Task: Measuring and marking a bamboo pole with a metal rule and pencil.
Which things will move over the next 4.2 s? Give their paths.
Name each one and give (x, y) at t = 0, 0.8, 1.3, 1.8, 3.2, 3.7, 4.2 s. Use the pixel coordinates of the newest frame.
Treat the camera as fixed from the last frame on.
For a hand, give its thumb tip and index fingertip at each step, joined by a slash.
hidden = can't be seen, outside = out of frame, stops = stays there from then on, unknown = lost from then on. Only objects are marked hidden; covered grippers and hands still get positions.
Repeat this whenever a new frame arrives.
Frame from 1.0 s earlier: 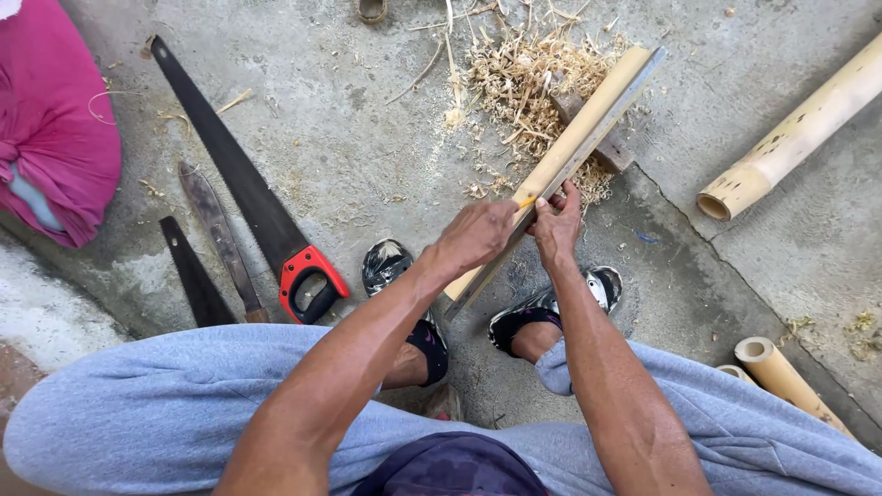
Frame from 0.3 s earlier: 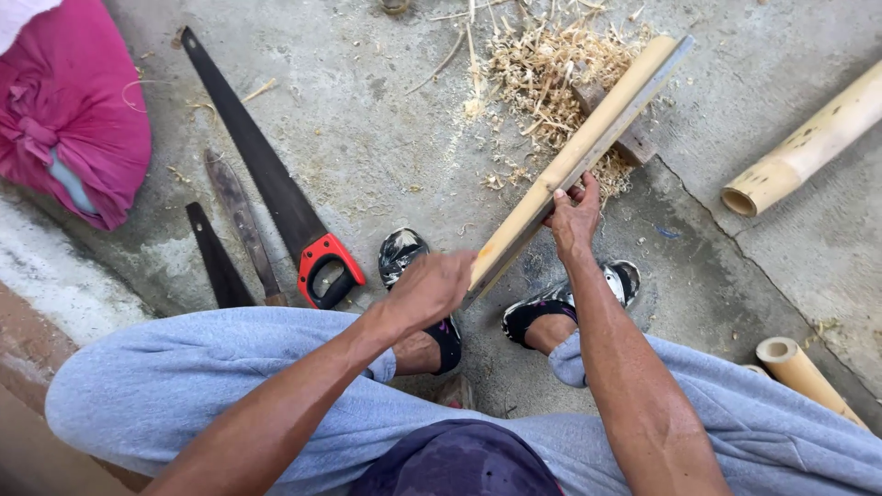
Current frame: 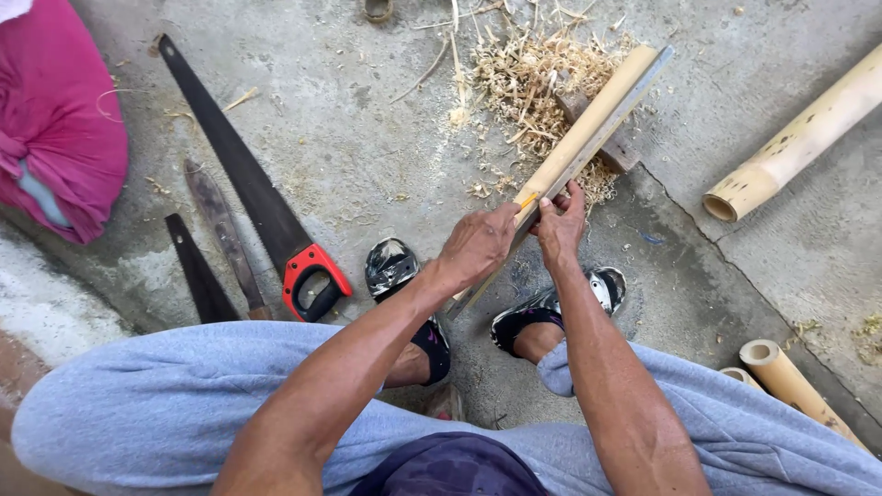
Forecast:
pale bamboo pole: (553, 165) (572, 173) (555, 168) (554, 169) (581, 142) (553, 170) (540, 185)
long metal rule: (562, 178) (564, 190) (561, 181) (561, 179) (581, 164) (559, 178) (548, 195)
yellow pencil: (524, 205) (659, 58) (560, 174) (460, 301) (614, 112) (451, 316) (439, 268)
left hand: (513, 220)/(514, 216) (636, 78)/(636, 85) (549, 195)/(541, 193) (445, 321)/(443, 322) (595, 136)/(591, 137) (444, 324)/(442, 322) (454, 313)/(448, 301)
right hand: (545, 200)/(567, 179) (550, 203)/(571, 178) (547, 201)/(570, 179) (546, 203)/(571, 178) (552, 198)/(573, 175) (548, 202)/(570, 177) (506, 230)/(529, 216)

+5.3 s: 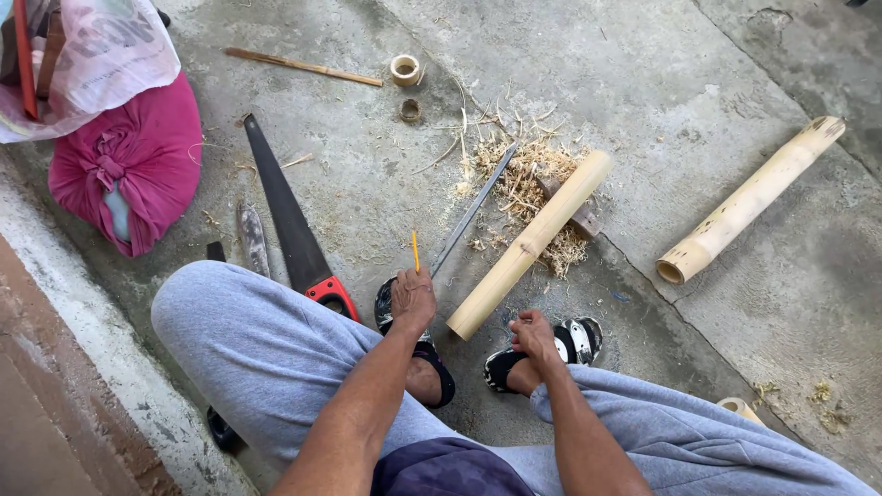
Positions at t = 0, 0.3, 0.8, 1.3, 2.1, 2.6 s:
pale bamboo pole: (529, 245) (529, 245) (529, 245) (529, 245) (544, 240) (607, 275)
yellow pencil: (416, 255) (412, 251) (447, 238) (451, 239) (441, 329) (574, 335)
left hand: (424, 284)/(423, 278) (426, 283)/(424, 275) (458, 280)/(453, 267) (465, 277)/(466, 258) (502, 324)/(483, 296) (600, 362)/(567, 339)
right hand: (510, 323)/(518, 315) (506, 325)/(514, 316) (506, 327)/(513, 319) (506, 329)/(513, 320) (506, 330)/(514, 322) (637, 293)/(592, 288)

